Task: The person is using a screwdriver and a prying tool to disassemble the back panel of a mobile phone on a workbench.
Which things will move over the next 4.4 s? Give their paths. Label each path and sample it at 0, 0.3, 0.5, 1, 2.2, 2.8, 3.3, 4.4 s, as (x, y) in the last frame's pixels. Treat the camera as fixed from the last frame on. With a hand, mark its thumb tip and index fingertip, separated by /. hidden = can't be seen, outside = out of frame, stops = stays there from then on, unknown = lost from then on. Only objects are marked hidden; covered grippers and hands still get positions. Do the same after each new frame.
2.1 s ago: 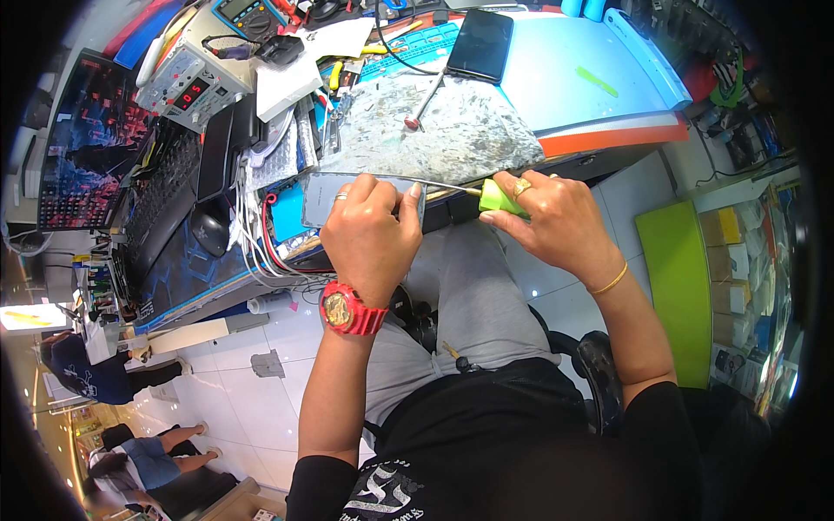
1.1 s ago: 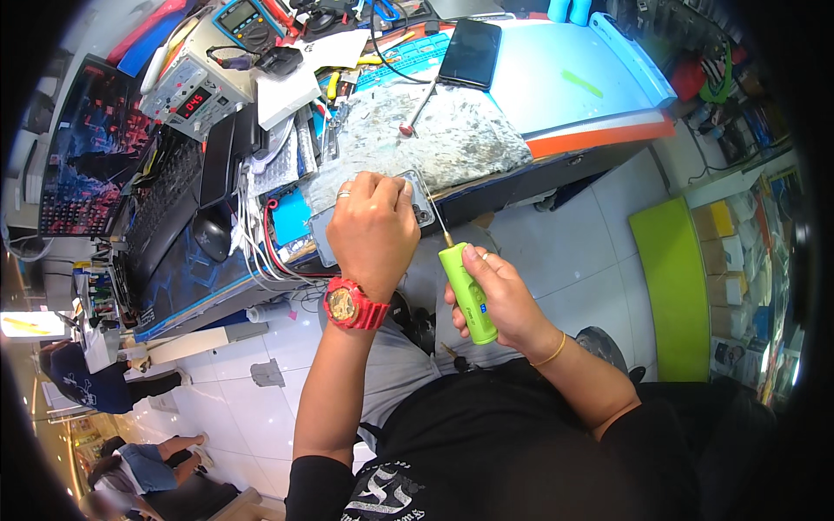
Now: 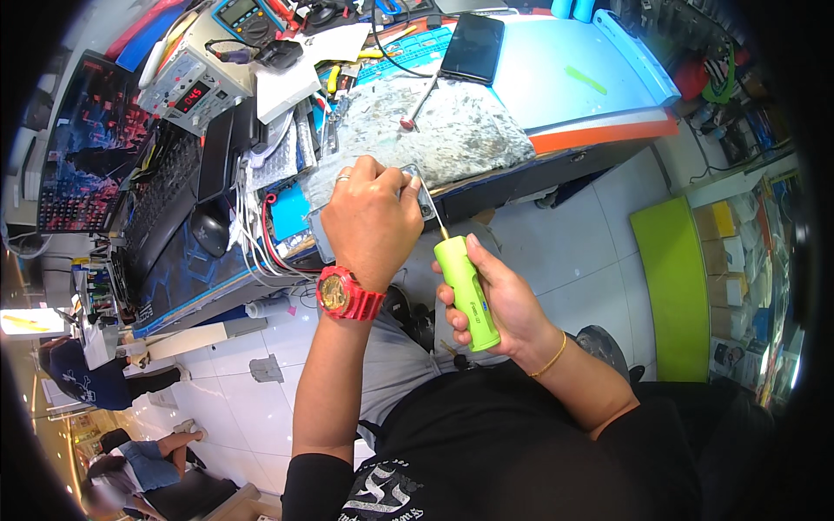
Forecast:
green-handled rotary tool with metal rod: (461, 281) (459, 281) (454, 280) (465, 281) (491, 259) (479, 268) (481, 265) (527, 201)
left hand: (414, 182)/(403, 185) (413, 181)/(403, 183) (414, 182)/(403, 184) (415, 181)/(404, 185) (414, 182)/(401, 187) (414, 181)/(402, 188) (412, 182)/(401, 187) (430, 202)/(403, 199)
right hand: (475, 234)/(436, 267) (475, 232)/(431, 264) (473, 231)/(428, 262) (477, 235)/(441, 264) (488, 209)/(462, 250) (484, 220)/(450, 256) (484, 216)/(452, 255) (512, 200)/(516, 206)

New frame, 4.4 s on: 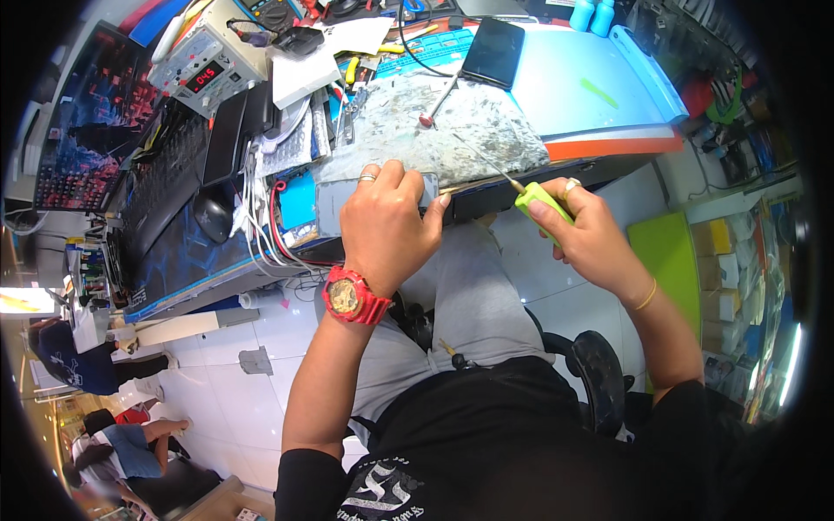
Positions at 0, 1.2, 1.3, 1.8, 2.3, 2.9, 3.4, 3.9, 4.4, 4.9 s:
green-handled rotary tool with metal rod: (538, 206) (507, 278) (519, 262) (476, 223) (454, 228) (452, 231) (450, 228) (448, 228) stops
gray-blue phone back panel: (378, 203) (421, 211) (425, 204) (427, 188) (423, 189) (424, 184) stops
left hand: (442, 200)/(415, 196) (390, 190)/(371, 175) (394, 193)/(367, 179) (388, 191)/(360, 193) (390, 217)/(353, 196) (391, 214)/(353, 193) stops
right hand: (525, 203)/(526, 210) (504, 275)/(497, 265) (512, 266)/(512, 253) (466, 240)/(483, 201) (447, 246)/(459, 207) (444, 248)/(456, 211) (443, 246)/(455, 207) stops

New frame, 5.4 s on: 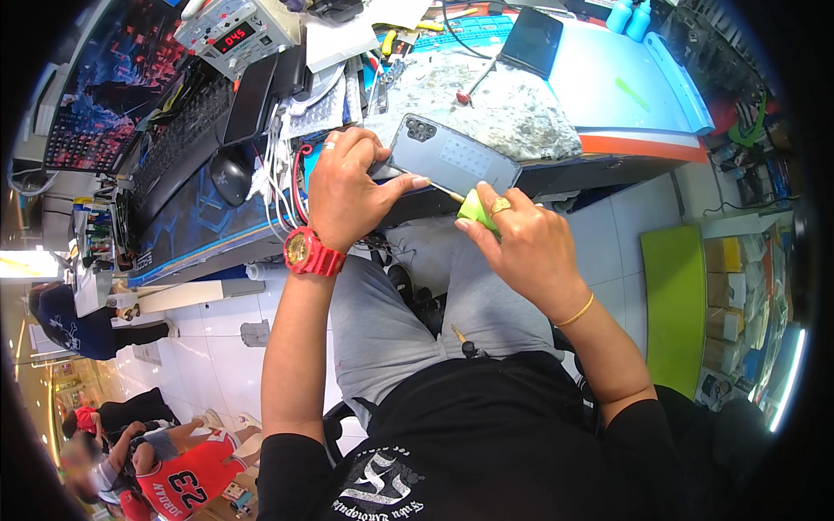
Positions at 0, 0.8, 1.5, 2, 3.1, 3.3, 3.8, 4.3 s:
green-handled rotary tool with metal rod: (474, 207) (473, 206) (473, 205) (479, 211) (482, 214) (485, 212) (484, 212) (493, 268)
gray-blue phone back panel: (453, 159) (453, 158) (453, 158) (455, 158) (455, 157) (456, 154) (456, 152) (457, 142)
left hand: (414, 183)/(382, 159) (416, 180)/(382, 159) (418, 181)/(382, 159) (416, 182)/(382, 158) (418, 183)/(383, 158) (419, 183)/(384, 158) (418, 184)/(382, 158) (425, 192)/(394, 176)
right hand: (467, 227)/(482, 188) (463, 224)/(481, 187) (464, 221)/(482, 184) (471, 229)/(487, 192) (469, 230)/(489, 194) (472, 227)/(491, 191) (476, 227)/(491, 193) (493, 242)/(480, 255)

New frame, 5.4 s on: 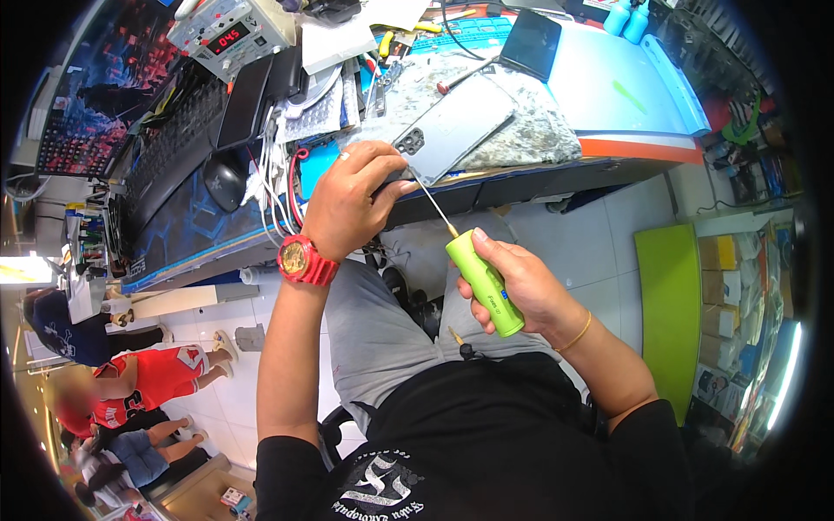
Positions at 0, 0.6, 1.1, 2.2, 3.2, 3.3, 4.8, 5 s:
green-handled rotary tool with metal rod: (478, 274) (486, 264) (485, 263) (485, 260) (497, 252) (496, 257) (485, 261) (485, 260)
right hand: (478, 227)/(455, 265) (484, 220)/(467, 259) (483, 219)/(469, 256) (481, 219)/(468, 253) (495, 213)/(481, 244) (492, 220)/(480, 250) (480, 224)/(470, 256) (478, 224)/(470, 254)

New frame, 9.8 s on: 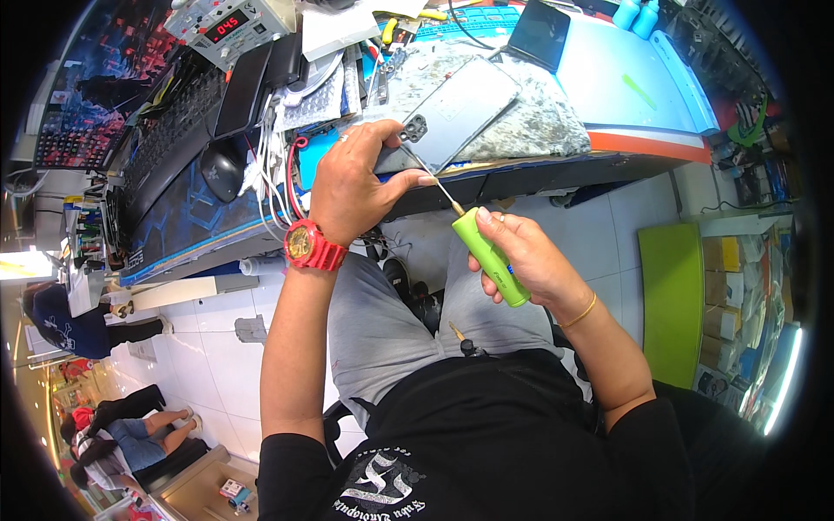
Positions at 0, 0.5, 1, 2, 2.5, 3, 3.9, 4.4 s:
green-handled rotary tool with metal rod: (483, 249) (484, 249) (484, 249) (457, 323) (436, 369) (469, 342) (509, 320) (520, 307)
left hand: (428, 179)/(400, 132) (428, 179)/(400, 132) (428, 179)/(400, 132) (395, 246)/(412, 247) (303, 275)/(330, 280) (365, 271)/(379, 248) (406, 187)/(380, 169) (446, 177)/(397, 120)
right hand: (480, 207)/(466, 240) (481, 207)/(467, 242) (482, 207)/(467, 242) (458, 306)/(444, 314) (437, 363)/(421, 364) (474, 326)/(455, 335) (518, 302)/(496, 308) (520, 295)/(507, 297)

